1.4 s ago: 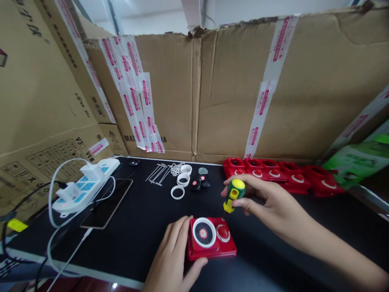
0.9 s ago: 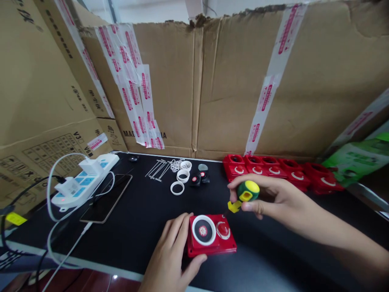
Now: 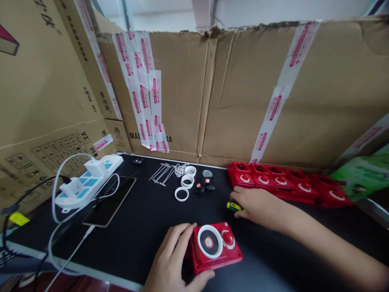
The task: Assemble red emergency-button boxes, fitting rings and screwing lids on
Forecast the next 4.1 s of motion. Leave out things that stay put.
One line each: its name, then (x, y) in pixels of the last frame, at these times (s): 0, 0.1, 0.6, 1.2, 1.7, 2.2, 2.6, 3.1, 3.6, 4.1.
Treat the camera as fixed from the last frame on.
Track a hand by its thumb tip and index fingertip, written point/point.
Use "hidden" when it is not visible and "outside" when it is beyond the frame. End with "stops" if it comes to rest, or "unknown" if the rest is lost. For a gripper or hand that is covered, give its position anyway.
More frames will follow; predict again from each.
red button box with white ring: (216, 246) (216, 247) (218, 251) (216, 250) (212, 237) (209, 235) stops
green and yellow screwdriver: (239, 210) (254, 216) (254, 216) (254, 216) (254, 216) (254, 216) (254, 216) (254, 216) (254, 216) (250, 216)
small silver screw: hidden hidden hidden hidden (230, 201) (232, 225) (233, 228) (234, 240) (234, 241) (235, 244)
left hand: (196, 263)/(195, 226) (196, 263)/(195, 226) (199, 267)/(197, 228) (194, 262)/(196, 226) (197, 246)/(191, 218) (194, 245)/(187, 219) (194, 244)/(187, 217) (195, 245)/(189, 217) (195, 247)/(188, 216) (192, 245)/(185, 218)
right hand: (238, 212)/(234, 204) (220, 193)/(221, 193) (190, 173)/(189, 167) (188, 173)/(187, 167) (230, 203)/(235, 203) (236, 228)/(233, 229) (237, 233)/(235, 228) (240, 242)/(240, 242) (246, 248)/(240, 244) (246, 219)/(241, 210)

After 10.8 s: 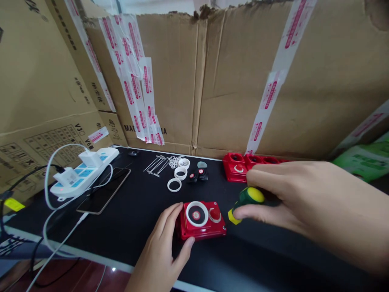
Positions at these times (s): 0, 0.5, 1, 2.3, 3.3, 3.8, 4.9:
red button box with white ring: (203, 220) (203, 221) (204, 221) (201, 217) (201, 220) (201, 222) (184, 221)
green and yellow screwdriver: hidden (243, 209) (239, 204) (235, 199) (230, 206) (259, 192) outside
small silver screw: hidden (227, 229) (228, 231) (221, 226) (232, 241) (241, 261) (189, 248)
left hand: (185, 233)/(184, 206) (185, 233)/(185, 207) (185, 232)/(185, 206) (184, 228)/(182, 203) (180, 229)/(181, 206) (180, 232)/(181, 207) (179, 244)/(174, 211)

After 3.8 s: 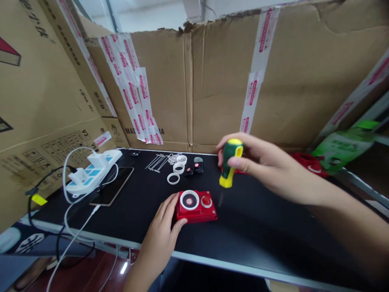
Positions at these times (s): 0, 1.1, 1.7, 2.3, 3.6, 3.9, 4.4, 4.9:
red button box with white ring: (196, 206) (181, 205) (176, 199) (180, 198) (185, 203) (187, 207) (193, 202) (199, 207)
green and yellow screwdriver: (229, 169) (218, 258) (181, 156) (180, 158) (221, 195) (222, 191) (224, 191) (222, 196)
small silver screw: (215, 215) (181, 214) hidden hidden (169, 207) hidden hidden hidden
left hand: (179, 215)/(179, 195) (178, 223)/(172, 197) (167, 214)/(171, 191) (167, 212)/(173, 192) (176, 214)/(177, 199) (187, 216)/(182, 192) (193, 213)/(198, 195) (199, 221)/(202, 202)
right hand: (224, 162)/(217, 154) (218, 248)/(202, 248) (180, 161)/(180, 156) (180, 162)/(180, 156) (219, 196)/(212, 193) (218, 194)/(214, 191) (212, 189)/(210, 189) (213, 197)/(211, 196)

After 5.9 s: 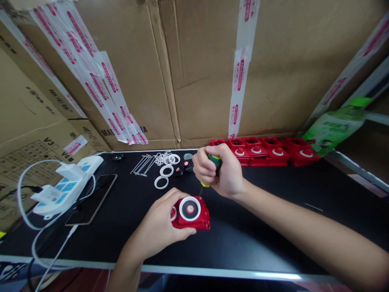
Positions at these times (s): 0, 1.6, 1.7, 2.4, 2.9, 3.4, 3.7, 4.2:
red button box with white ring: (189, 214) (186, 216) (187, 215) (186, 219) (186, 223) stops
green and yellow screwdriver: (208, 174) (194, 183) (197, 185) (195, 182) (200, 180) (203, 183) (205, 185) (205, 190)
small silver screw: (200, 198) (189, 200) (192, 200) (195, 198) (201, 200) (203, 201) hidden hidden
left hand: (193, 230)/(194, 204) (181, 228)/(175, 198) (173, 227)/(172, 204) (169, 233)/(170, 209) stops
right hand: (204, 148)/(215, 169) (182, 155)/(192, 179) (183, 159)/(194, 181) (192, 178)/(192, 181) (197, 180)/(211, 178) (207, 184)/(192, 181) (194, 201)/(204, 182) (223, 200)/(193, 186)

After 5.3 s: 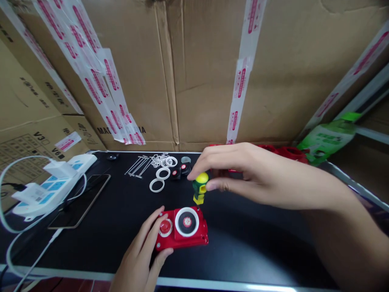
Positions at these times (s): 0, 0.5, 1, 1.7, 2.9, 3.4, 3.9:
small silver screw: (198, 208) (199, 208) (197, 208) (196, 211) (198, 211) (194, 210) (189, 211)
left hand: (161, 240)/(165, 215) (161, 240)/(166, 215) (161, 241)/(166, 214) (162, 240)/(153, 210) (164, 240)/(163, 216) stops
right hand: (207, 186)/(192, 183) (197, 186)/(208, 171) (200, 198)/(199, 184) (210, 186)/(193, 179) (195, 195)/(195, 180) (192, 201)/(203, 179) (202, 194)/(193, 185)

